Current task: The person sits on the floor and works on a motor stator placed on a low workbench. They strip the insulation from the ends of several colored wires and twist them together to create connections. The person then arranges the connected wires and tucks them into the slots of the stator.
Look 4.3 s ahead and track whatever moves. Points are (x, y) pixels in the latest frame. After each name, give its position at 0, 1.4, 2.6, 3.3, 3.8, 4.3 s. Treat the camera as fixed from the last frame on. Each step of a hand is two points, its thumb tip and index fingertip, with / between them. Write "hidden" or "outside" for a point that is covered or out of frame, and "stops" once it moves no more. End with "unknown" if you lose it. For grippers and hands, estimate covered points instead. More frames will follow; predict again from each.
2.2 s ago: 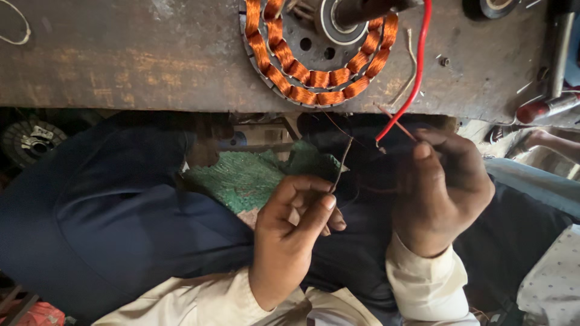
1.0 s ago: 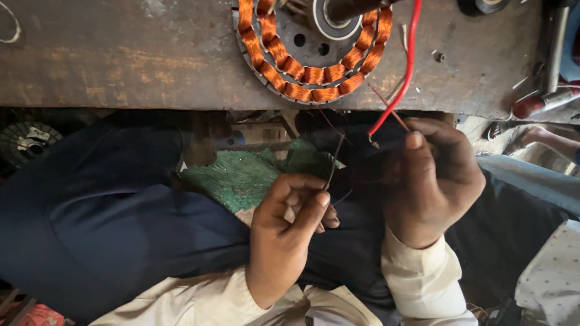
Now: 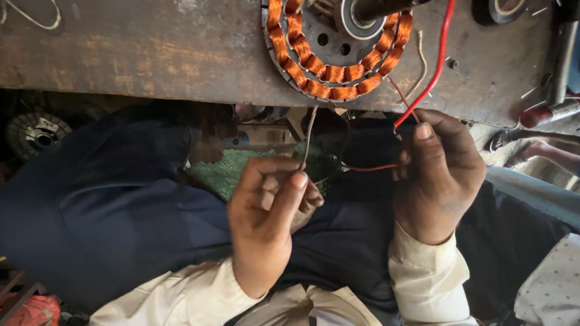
copper-wound motor stator with red and yellow leads: (339, 33) (339, 33) (339, 33) (339, 33) outside outside
black test lead wire: (307, 147) (321, 150) (381, 156) (522, 107) (505, 97) (503, 101)
thin red test lead wire: (408, 106) (407, 105) (465, 113) (542, 113) (545, 108) (547, 107)
left hand: (300, 181)/(299, 168) (311, 181)/(311, 170) (364, 186)/(361, 175) (491, 154)/(479, 130) outside outside
right hand: (425, 128)/(421, 117) (425, 130)/(423, 119) (464, 147)/(458, 127) (494, 137)/(494, 127) (497, 141)/(494, 129) (499, 142)/(489, 136)

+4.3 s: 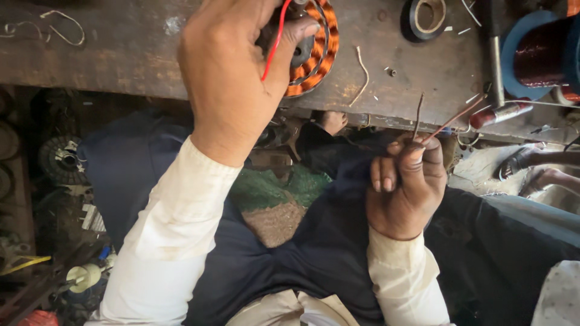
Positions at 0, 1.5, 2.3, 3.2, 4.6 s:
copper-wound motor stator with red and yellow leads: (297, 45) (289, 70) stops
black test lead wire: (418, 120) (290, 164) (302, 158) (294, 154) (299, 163)
thin red test lead wire: (448, 122) (353, 162) (368, 138) (344, 144) (339, 134)
left hand: (302, 25)/(286, 3) (301, 178)/(310, 179) (302, 180)/(310, 177) (296, 177)/(302, 172) (299, 184)/(308, 181)
right hand: (421, 151)/(416, 148) (330, 190)/(335, 183) (371, 162)/(380, 153) (353, 167)/(359, 158) (344, 153)/(350, 144)

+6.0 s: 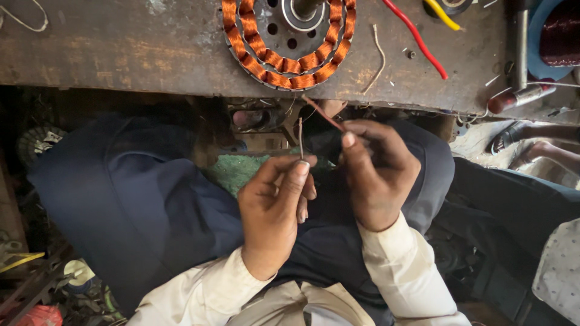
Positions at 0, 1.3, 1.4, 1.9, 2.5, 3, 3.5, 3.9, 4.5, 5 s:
black test lead wire: (301, 143) (304, 149) (303, 149) (305, 144) (326, 181) (293, 144) (285, 132) (283, 131) (286, 133) (292, 132)
thin red test lead wire: (327, 118) (338, 113) (353, 110) (337, 139) (374, 108) (372, 99) (371, 102) (362, 96) (344, 107) (358, 114)
left hand: (303, 167)/(311, 163) (305, 171)/(314, 171) (304, 172)/(314, 170) (305, 170)/(313, 170) (323, 200)/(324, 190) (293, 167)/(303, 165) (288, 156)/(298, 152) (286, 157)/(296, 153) (289, 159)/(299, 157) (293, 160)/(303, 158)
right hand: (349, 136)/(350, 126) (355, 130)/(357, 121) (365, 128)/(367, 119) (368, 155)/(369, 148) (385, 131)/(389, 122) (381, 127)/(384, 115) (380, 128)/(384, 115) (372, 123)/(374, 111) (354, 131)/(357, 118) (371, 135)/(374, 123)

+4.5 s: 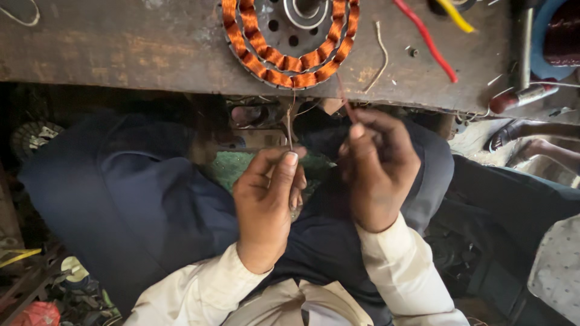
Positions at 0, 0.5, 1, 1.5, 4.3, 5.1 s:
black test lead wire: (289, 132) (296, 131) (380, 112) (399, 97) hidden hidden
thin red test lead wire: (348, 107) (362, 114) (399, 115) (438, 104) hidden hidden
left hand: (292, 158)/(302, 157) (296, 160)/(306, 158) (379, 135)/(376, 125) (307, 31)/outside unknown
right hand: (359, 131)/(361, 118) (375, 135)/(378, 123) (373, 144)/(369, 133) (408, 131)/(408, 122) unknown

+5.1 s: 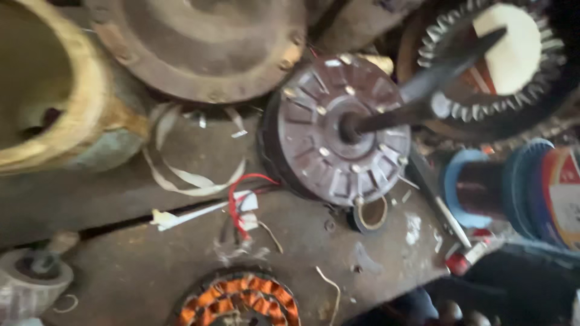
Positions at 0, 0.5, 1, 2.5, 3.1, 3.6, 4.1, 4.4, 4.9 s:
copper-wound motor stator with red and yellow leads: (237, 308) (237, 308) outside outside outside outside outside outside outside
black test lead wire: hidden (531, 321) outside (480, 321) outside outside outside outside outside

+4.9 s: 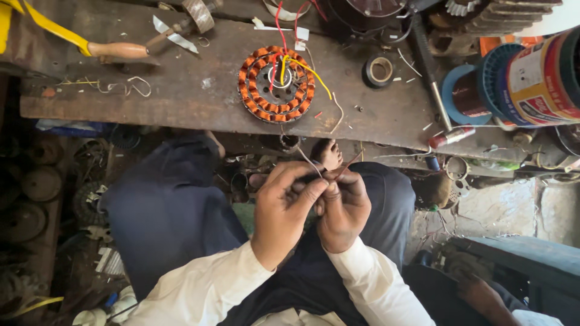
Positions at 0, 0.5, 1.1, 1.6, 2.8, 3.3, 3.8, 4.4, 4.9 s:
black test lead wire: (312, 164) (283, 163) (274, 129) (271, 123) (277, 123) (277, 123) (268, 120) stops
thin red test lead wire: (348, 166) (405, 141) (356, 143) (345, 130) (349, 127) (344, 127) (331, 126) (323, 128) (337, 123)
left hand: (324, 184)/(320, 169) (295, 178)/(297, 179) (267, 149)/(258, 140) (269, 145)/(260, 137) (271, 148)/(265, 139) (272, 145)/(265, 137) (265, 144)/(257, 135) stops
right hand: (331, 183)/(333, 178) (384, 158)/(384, 151) (355, 164)/(361, 157) (348, 151)/(352, 145) (348, 147)/(353, 141) (347, 147)/(350, 141) (338, 142)/(340, 139) (334, 144)/(333, 141) (344, 138)/(345, 134)

